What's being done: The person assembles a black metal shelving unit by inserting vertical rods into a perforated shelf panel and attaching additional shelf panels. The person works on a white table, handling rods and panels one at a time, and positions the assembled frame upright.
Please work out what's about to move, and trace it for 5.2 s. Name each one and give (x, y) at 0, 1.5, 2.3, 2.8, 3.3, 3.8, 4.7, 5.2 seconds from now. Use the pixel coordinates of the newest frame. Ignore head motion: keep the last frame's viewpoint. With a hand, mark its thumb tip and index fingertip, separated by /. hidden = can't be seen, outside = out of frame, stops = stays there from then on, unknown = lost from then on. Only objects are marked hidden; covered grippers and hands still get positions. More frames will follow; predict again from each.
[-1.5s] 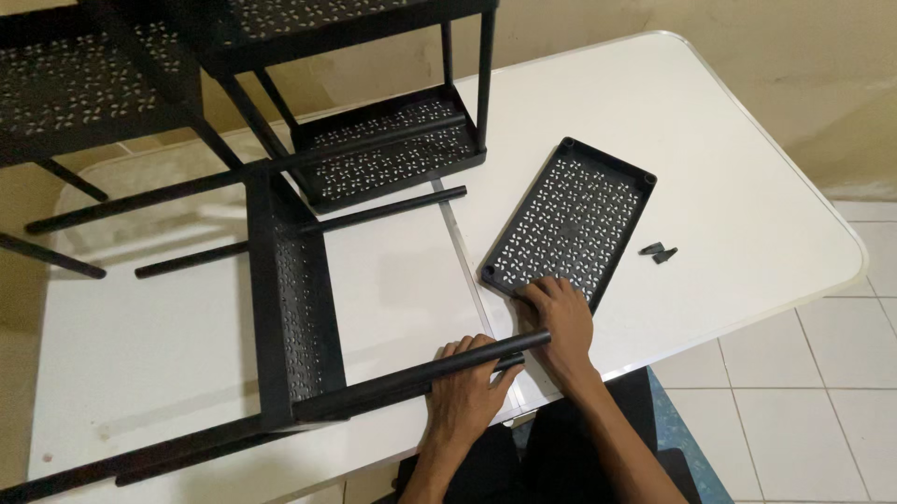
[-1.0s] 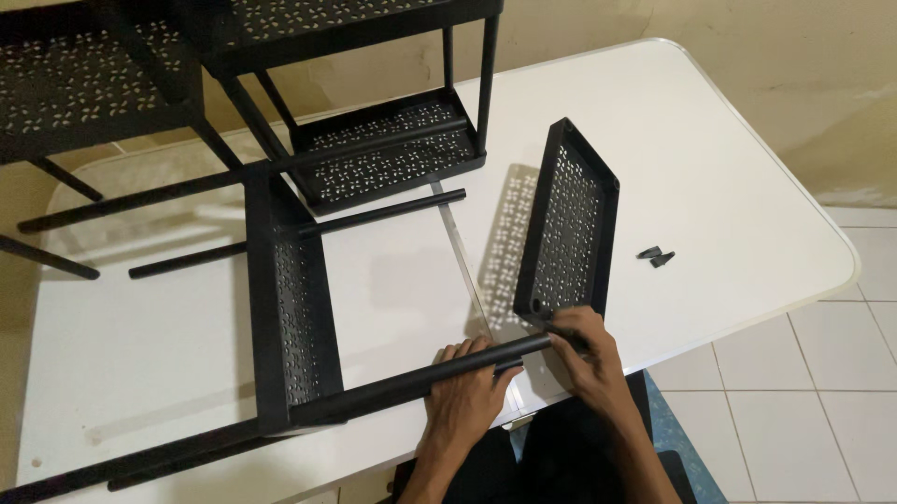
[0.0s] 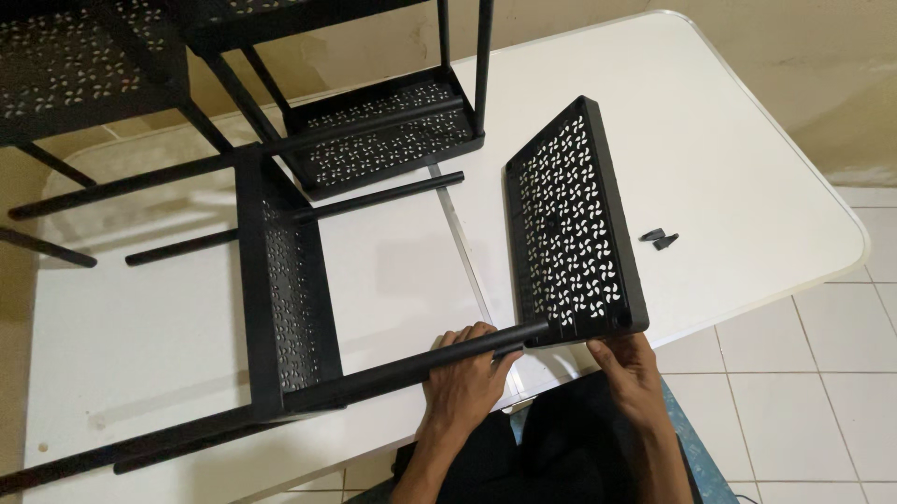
black perforated shelf panel: (575, 225) (557, 225) (537, 225) stops
right hand: (593, 344)/(596, 321) (575, 349)/(567, 329) (558, 349)/(547, 336) (551, 348)/(541, 330) (546, 350)/(537, 338) (530, 351)/(532, 330) (538, 358)/(534, 349) (532, 355)/(533, 348)

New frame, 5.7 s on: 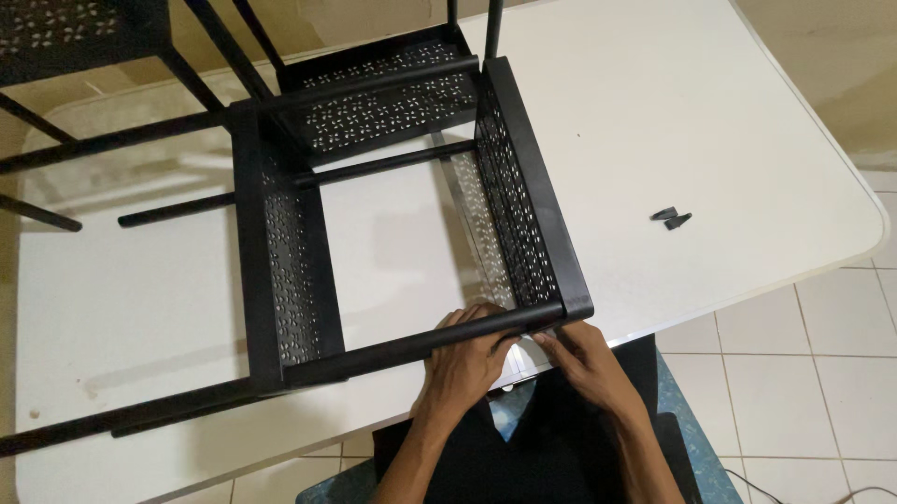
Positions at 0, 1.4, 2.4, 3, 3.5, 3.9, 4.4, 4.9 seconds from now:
left hand: (519, 340)/(516, 329) (549, 360)/(521, 303) (513, 320)/(521, 313) (513, 325)/(523, 319) (538, 337)/(529, 311) (508, 338)/(506, 325) (510, 339)/(510, 322) (471, 363)/(456, 355)
right hand: (539, 336)/(544, 343) (555, 346)/(559, 304) (567, 328)/(577, 285) (559, 335)/(571, 289) (553, 329)/(577, 285) (551, 335)/(543, 321) (545, 335)/(540, 323) (563, 320)/(551, 302)

